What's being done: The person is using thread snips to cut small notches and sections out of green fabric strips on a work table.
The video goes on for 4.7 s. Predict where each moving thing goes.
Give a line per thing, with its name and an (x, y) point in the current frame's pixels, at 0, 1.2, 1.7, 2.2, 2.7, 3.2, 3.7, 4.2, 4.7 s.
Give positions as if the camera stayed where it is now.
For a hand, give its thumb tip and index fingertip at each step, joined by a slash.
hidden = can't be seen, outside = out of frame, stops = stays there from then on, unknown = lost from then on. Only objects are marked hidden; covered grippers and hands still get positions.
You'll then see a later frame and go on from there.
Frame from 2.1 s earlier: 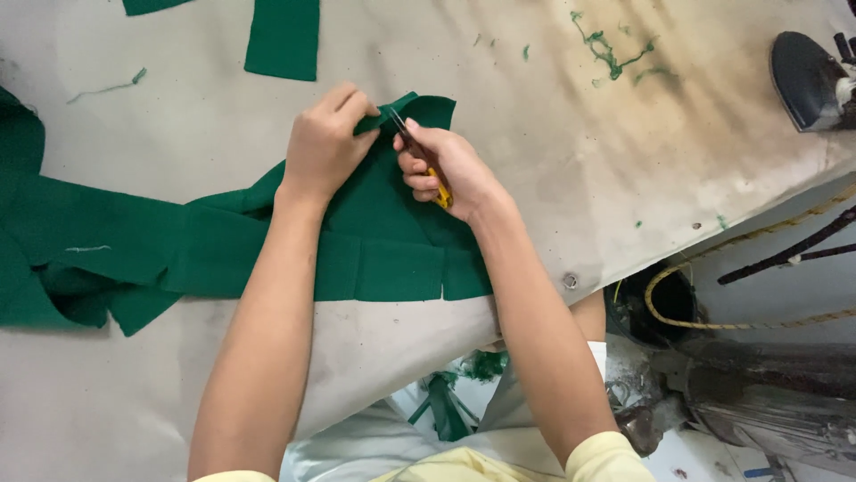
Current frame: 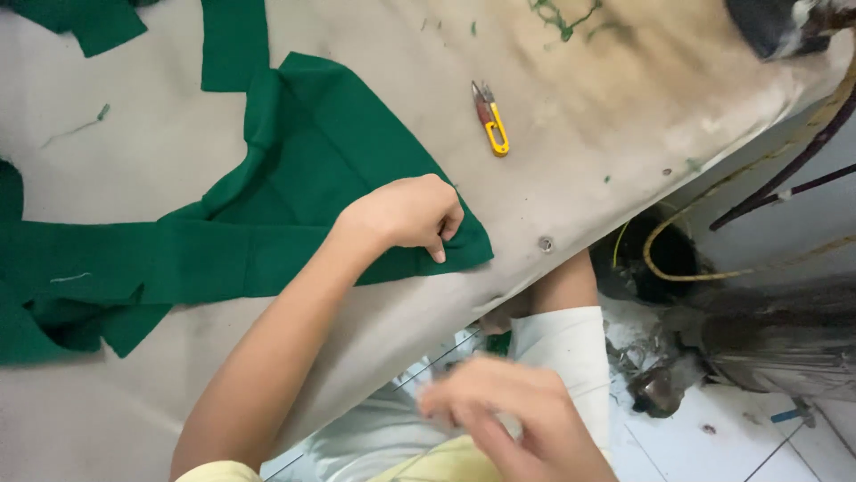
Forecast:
left hand: (440, 259)/(443, 239) (481, 250)/(481, 234) (470, 234)/(459, 223) (476, 236)/(468, 222) (474, 235)/(466, 222) (473, 234)/(463, 222) (474, 236)/(466, 222) (474, 234)/(462, 221) (481, 232)/(487, 209)
right hand: (445, 375)/(419, 367) (427, 260)/(433, 255) (437, 278)/(439, 291) (428, 251)/(432, 263) (433, 256)/(435, 269) (460, 284)/(454, 292) (438, 269)/(432, 252) (453, 293)/(451, 304) (488, 333)/(484, 355)

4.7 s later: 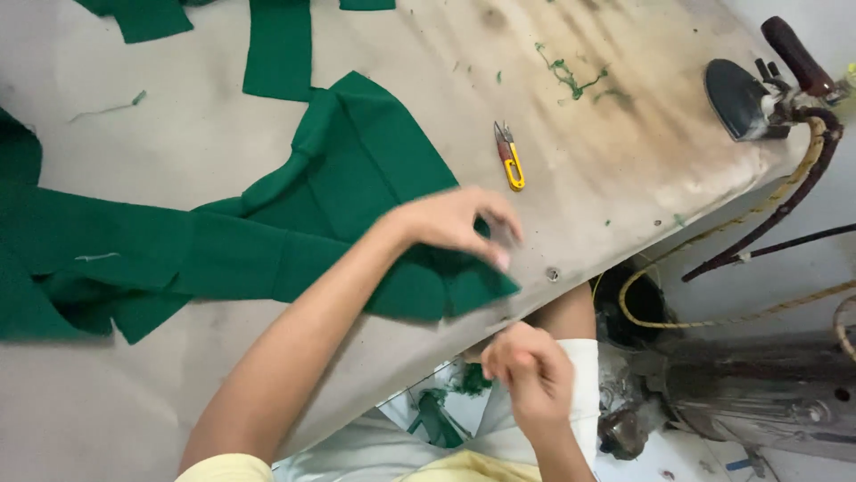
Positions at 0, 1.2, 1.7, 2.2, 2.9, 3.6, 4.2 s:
long green fabric piece: (310, 221) (325, 246) stops
left hand: (505, 256)/(509, 236) (364, 94)/(325, 111) (350, 76)/(316, 90) (350, 86)/(316, 99) stops
right hand: (515, 348)/(505, 370) (641, 442)/(621, 416) (520, 420)/(557, 452) unknown

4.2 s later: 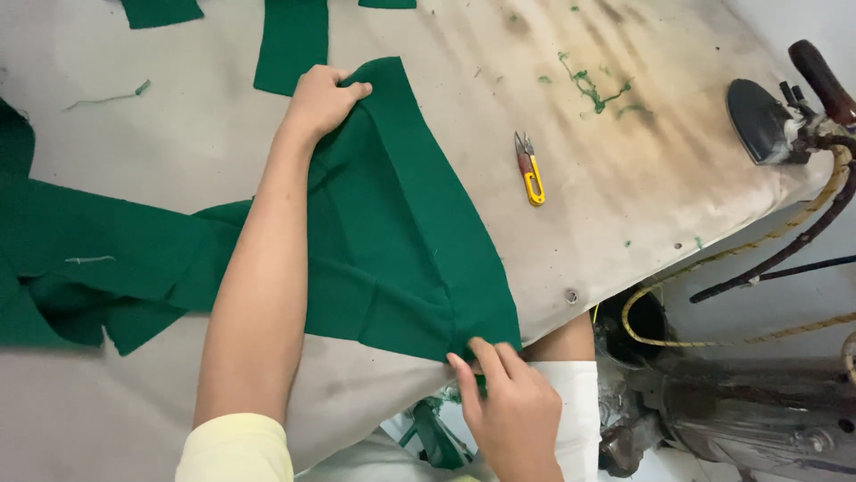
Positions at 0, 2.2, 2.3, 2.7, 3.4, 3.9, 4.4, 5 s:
long green fabric piece: (334, 250) (329, 255) (327, 251) (328, 250) (326, 235) (326, 235) (326, 238) (332, 249)
left hand: (368, 86)/(329, 95) (360, 84)/(325, 97) (356, 81)/(322, 96) (361, 84)/(343, 88) (537, 352)/(525, 319) (552, 318)/(558, 329) (489, 306)/(508, 290) (450, 342)/(435, 330)
right hand: (456, 356)/(476, 350) (526, 459)/outside (546, 478)/outside (552, 436)/(544, 401) (644, 389)/(595, 365) (629, 373)/(620, 371) (499, 319)/(509, 326) (488, 366)/(502, 335)

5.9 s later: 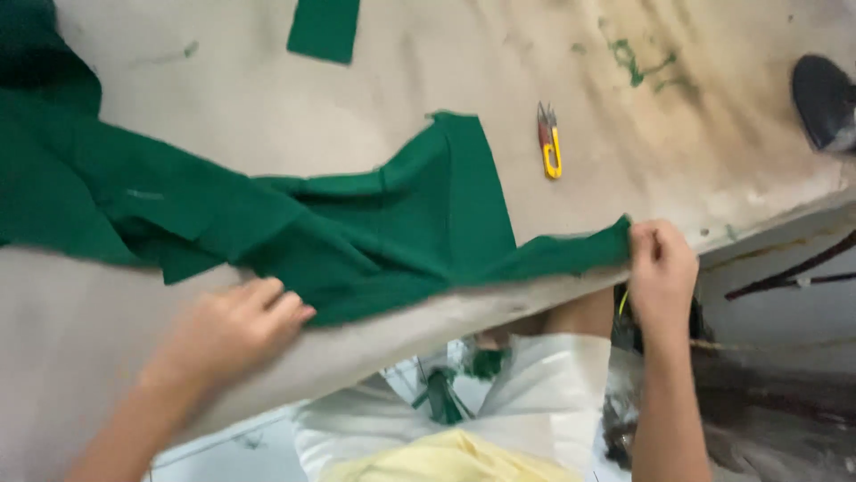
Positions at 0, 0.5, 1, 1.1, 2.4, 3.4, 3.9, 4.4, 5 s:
long green fabric piece: (314, 248) (320, 241) (337, 217) (335, 233) (278, 228) (342, 233) (355, 227) (343, 219) (348, 220)
left hand: (317, 318)/(285, 324) (409, 298)/(421, 299) (268, 265)/(251, 256) (236, 257)/(211, 250) (447, 242)/(422, 221) (428, 115)/(405, 102) (437, 125)/(415, 108) (402, 93)/(376, 93) (403, 92)/(384, 92)
right hand: (636, 230)/(642, 242) (502, 287)/(478, 291) (640, 232)/(655, 246) (672, 226)/(683, 233) (569, 314)/(566, 276) (453, 172)/(442, 177) (453, 171)/(461, 193) (522, 217)/(516, 234) (444, 158)/(461, 195)

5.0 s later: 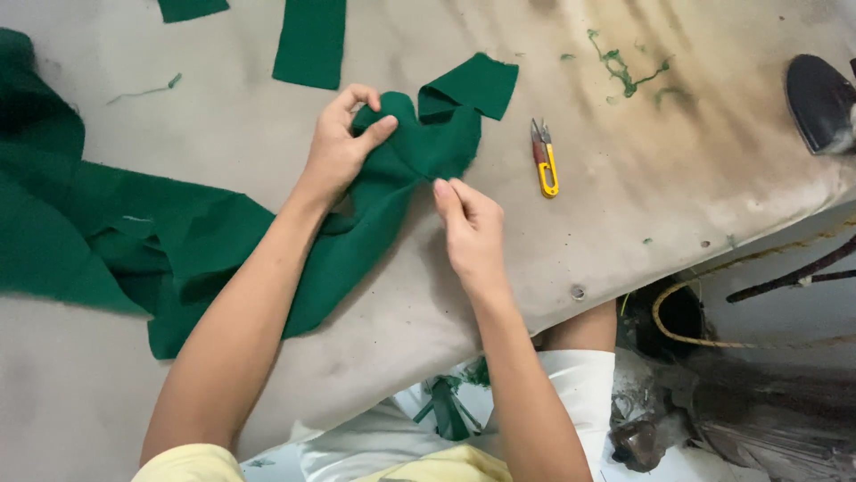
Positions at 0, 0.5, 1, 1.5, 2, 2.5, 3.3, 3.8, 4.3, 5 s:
long green fabric piece: (345, 244) (344, 243) (342, 245) (318, 225) (318, 229) (322, 231) (321, 227) (320, 222) (317, 224) (323, 234)
left hand: (396, 115)/(376, 115) (386, 112)/(374, 109) (395, 119)/(381, 119) (324, 75)/(309, 85) (324, 75)/(311, 82) (318, 72)/(317, 81) (326, 74)/(318, 79) (319, 70)/(310, 76) (308, 67)/(304, 73) (332, 83)/(331, 79)
right hand: (442, 183)/(461, 220) (542, 187)/(511, 225) (410, 190)/(454, 229) (633, 257)/(645, 304) unknown

